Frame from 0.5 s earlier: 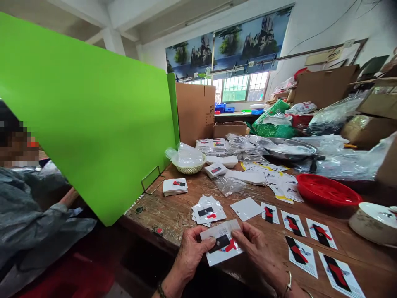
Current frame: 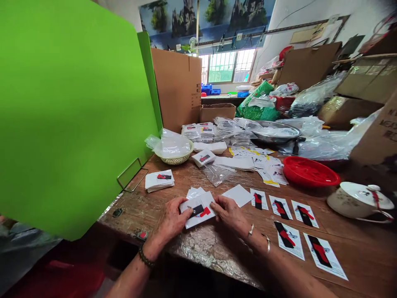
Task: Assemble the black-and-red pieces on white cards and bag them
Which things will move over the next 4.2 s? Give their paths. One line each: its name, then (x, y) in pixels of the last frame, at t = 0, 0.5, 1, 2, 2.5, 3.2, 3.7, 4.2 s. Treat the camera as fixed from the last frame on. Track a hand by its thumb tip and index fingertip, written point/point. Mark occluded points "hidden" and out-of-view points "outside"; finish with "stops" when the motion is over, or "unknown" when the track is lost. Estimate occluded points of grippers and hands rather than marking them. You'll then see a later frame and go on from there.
bagged white card with black-and-red piece: (198, 209) (199, 197) (197, 193) (190, 199) stops
white sleeve with clear front: (238, 195) (238, 195) (232, 193) (227, 214) (234, 215) (234, 218) (237, 213) (240, 205)
left hand: (194, 210)/(191, 205) (204, 203)/(197, 189) (207, 201)/(204, 193) (228, 229)/(228, 231) (222, 231)/(222, 238) (235, 210)/(239, 209) (243, 205)/(245, 202) (241, 191)/(245, 195)
right hand: (211, 204)/(211, 209) (237, 205)/(230, 198) (237, 206)/(228, 207) (223, 229)/(225, 233) (238, 234)/(231, 236) (245, 223)/(245, 215) (246, 219)/(238, 213) (274, 191)/(268, 189)

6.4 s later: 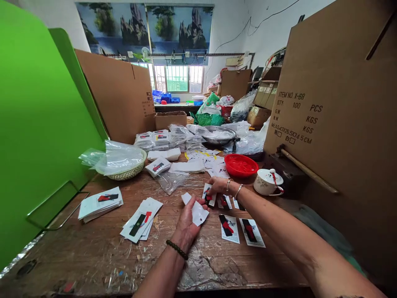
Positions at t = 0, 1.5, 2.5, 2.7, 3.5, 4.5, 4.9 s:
white sleeve with clear front: (195, 209) (154, 226) (159, 225) (160, 224) (160, 224) (162, 222) (166, 224)
white card with black-and-red piece: (209, 195) (181, 237) (180, 229) (180, 229) (173, 229) stops
left hand: (194, 195)/(198, 198) (151, 209)/(157, 211) (159, 212)/(165, 209) (163, 212)/(167, 208) (160, 209)/(165, 211) (155, 209)/(166, 206) (161, 210)/(171, 207)
right hand: (203, 198)/(207, 192) (178, 237)/(186, 224) (177, 232)/(186, 223) (177, 234)/(187, 225) (172, 232)/(180, 225) (179, 231)/(183, 230) (180, 229)/(182, 226)

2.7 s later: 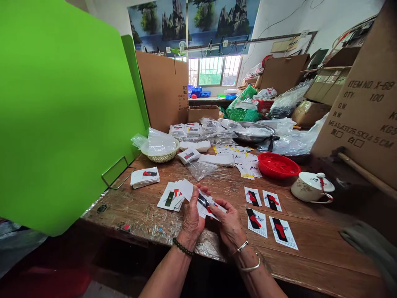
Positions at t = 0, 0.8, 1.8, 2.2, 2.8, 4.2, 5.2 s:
white sleeve with clear front: (193, 196) (192, 197) (194, 195) (197, 197) (197, 198) (207, 220) (178, 191)
white card with black-and-red piece: (208, 204) (203, 204) (203, 202) (204, 203) (201, 202) (208, 223) (178, 193)
left hand: (197, 186)/(199, 186) (193, 185)/(197, 188) (190, 183)/(198, 183) (195, 185)/(202, 186) (197, 187)/(205, 188) (210, 212)/(209, 212) (182, 195)/(173, 181)
right hand: (208, 206)/(215, 203) (204, 203)/(209, 202) (210, 204)/(211, 206) (210, 203)/(210, 203) (208, 204)/(209, 205) (208, 212)/(211, 217) (187, 182)/(184, 180)

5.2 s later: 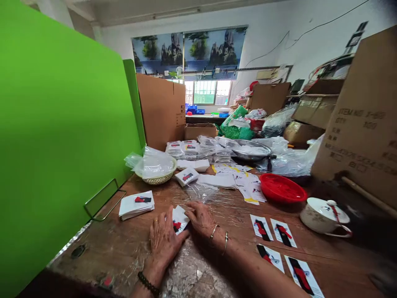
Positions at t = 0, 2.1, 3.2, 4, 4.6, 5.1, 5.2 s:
white sleeve with clear front: hidden (214, 178) (212, 178) (201, 242) (205, 238) (206, 242) (208, 245)
right hand: (189, 211)/(186, 207) (230, 185)/(228, 182) (222, 177)/(218, 179) (217, 255)/(214, 258) (213, 265)/(213, 275) (214, 264)/(210, 272) (215, 266)/(210, 273)

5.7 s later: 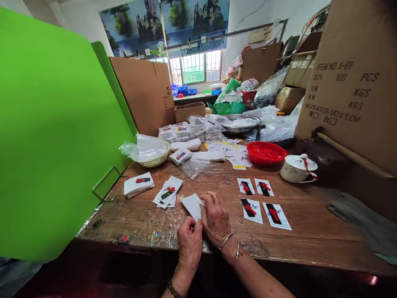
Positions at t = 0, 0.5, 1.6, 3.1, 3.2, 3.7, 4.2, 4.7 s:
white card with black-and-red piece: (246, 186) (246, 186) (244, 183) (200, 211) (199, 209) (197, 208) stops
white sleeve with clear front: (193, 206) (190, 210) (229, 181) (181, 201) stops
left hand: (203, 221)/(198, 231) (202, 205)/(199, 200) (239, 174)/(241, 177) (181, 189)/(184, 189) (180, 189)/(184, 189) (181, 188)/(183, 188) (186, 190)/(188, 188) (186, 191)/(189, 189)
right hand: (207, 208)/(200, 202) (210, 211)/(202, 204) (246, 172)/(245, 172) (200, 209)/(204, 210) (199, 208)/(202, 208) (197, 211)/(201, 207) stops

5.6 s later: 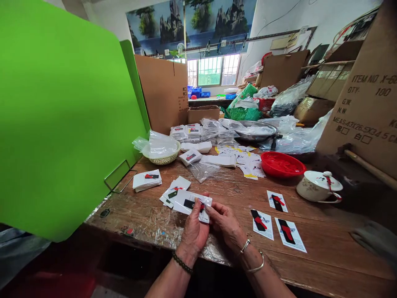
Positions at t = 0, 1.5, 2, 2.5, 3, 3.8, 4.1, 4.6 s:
white card with black-and-red piece: (195, 206) (200, 230) (177, 186) (176, 191) stops
white sleeve with clear front: (192, 204) (200, 229) (178, 185) (177, 189) stops
small bunch of white sleeves: hidden hidden hidden (213, 160) (217, 157) (195, 192) (197, 196) (202, 195)
left hand: (202, 199)/(205, 196) (200, 212)/(198, 219) (179, 193)/(175, 178) (177, 194)/(175, 184) (176, 197)/(176, 191) (197, 194)/(194, 190) (199, 197)/(197, 194) (199, 195)/(196, 187)
right hand: (204, 205)/(202, 206) (205, 217)/(214, 221) (184, 182)/(181, 183) (228, 164)/(225, 167) (228, 156)/(225, 158) (205, 196)/(203, 200) (209, 195)/(214, 200) (210, 197)/(206, 198)

